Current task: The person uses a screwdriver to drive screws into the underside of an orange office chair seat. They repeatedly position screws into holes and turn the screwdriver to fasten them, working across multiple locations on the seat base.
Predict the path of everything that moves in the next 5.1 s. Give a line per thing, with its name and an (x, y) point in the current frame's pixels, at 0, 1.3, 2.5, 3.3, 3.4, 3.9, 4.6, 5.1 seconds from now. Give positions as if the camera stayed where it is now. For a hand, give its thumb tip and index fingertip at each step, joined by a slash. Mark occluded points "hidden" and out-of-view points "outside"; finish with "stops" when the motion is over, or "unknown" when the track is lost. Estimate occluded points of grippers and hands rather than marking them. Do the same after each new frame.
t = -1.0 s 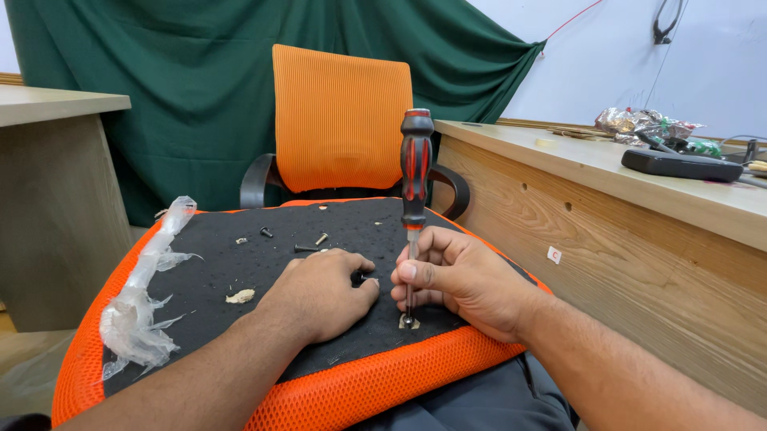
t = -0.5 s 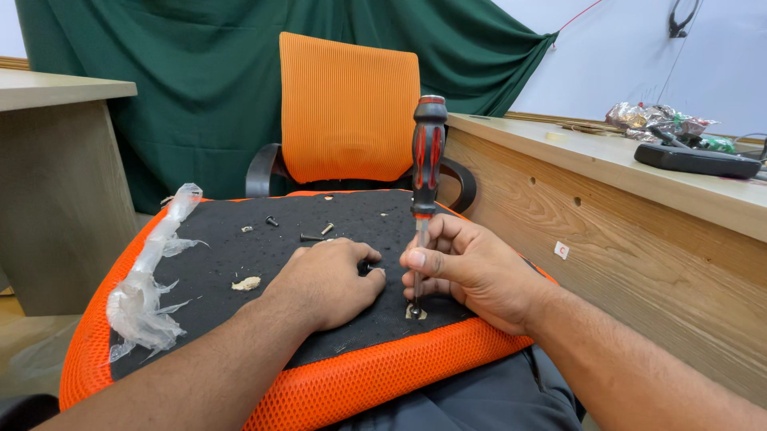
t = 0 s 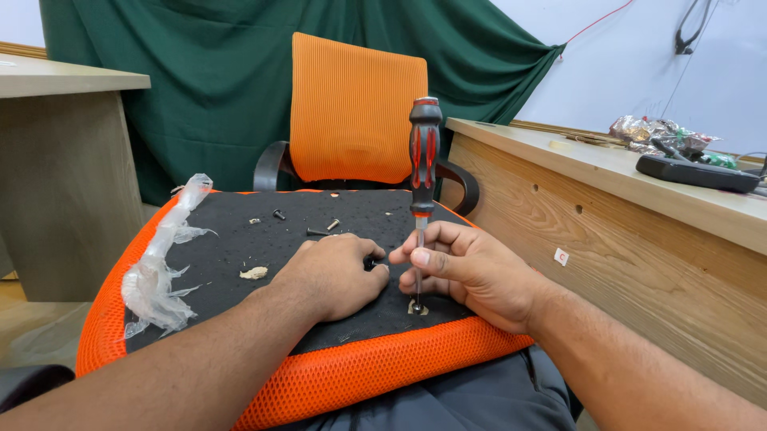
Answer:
left hand: (378, 277)/(377, 258) (378, 279)/(374, 261) (388, 267)/(388, 265) (381, 279)/(386, 271) (383, 276)/(387, 269) (415, 247)/(417, 249) (431, 258)/(426, 284) (433, 271)/(420, 291)
right hand: (418, 250)/(408, 249) (427, 248)/(407, 246) (420, 250)/(410, 249) (417, 260)/(402, 253) (415, 262)/(401, 255) (418, 257)/(409, 251) (445, 162)/(410, 168) (435, 182)/(413, 176)

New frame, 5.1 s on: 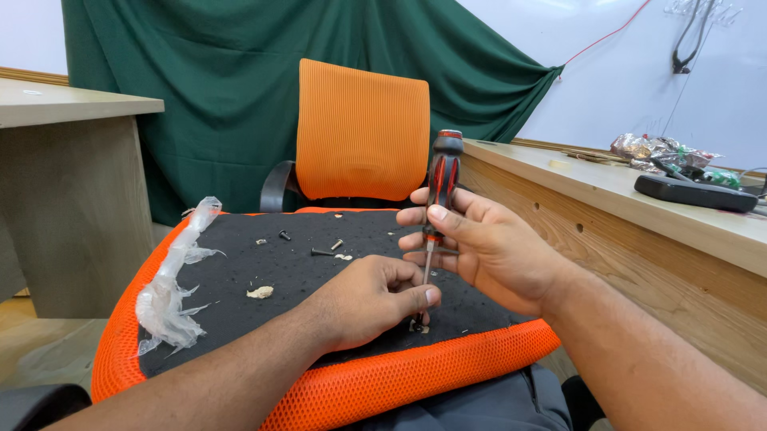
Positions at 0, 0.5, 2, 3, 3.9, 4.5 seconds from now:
red and black screwdriver: (434, 224) (416, 226) (430, 226) (448, 231) (437, 230) (440, 231)
left hand: (437, 294)/(424, 314) (435, 301)/(430, 316) (438, 318)/(422, 329) (437, 316)/(422, 324) stops
right hand: (439, 207)/(418, 201) (421, 215)/(402, 208) (428, 228)/(422, 238) (439, 232)/(427, 240) (449, 231)/(422, 234) (457, 224)/(417, 235)

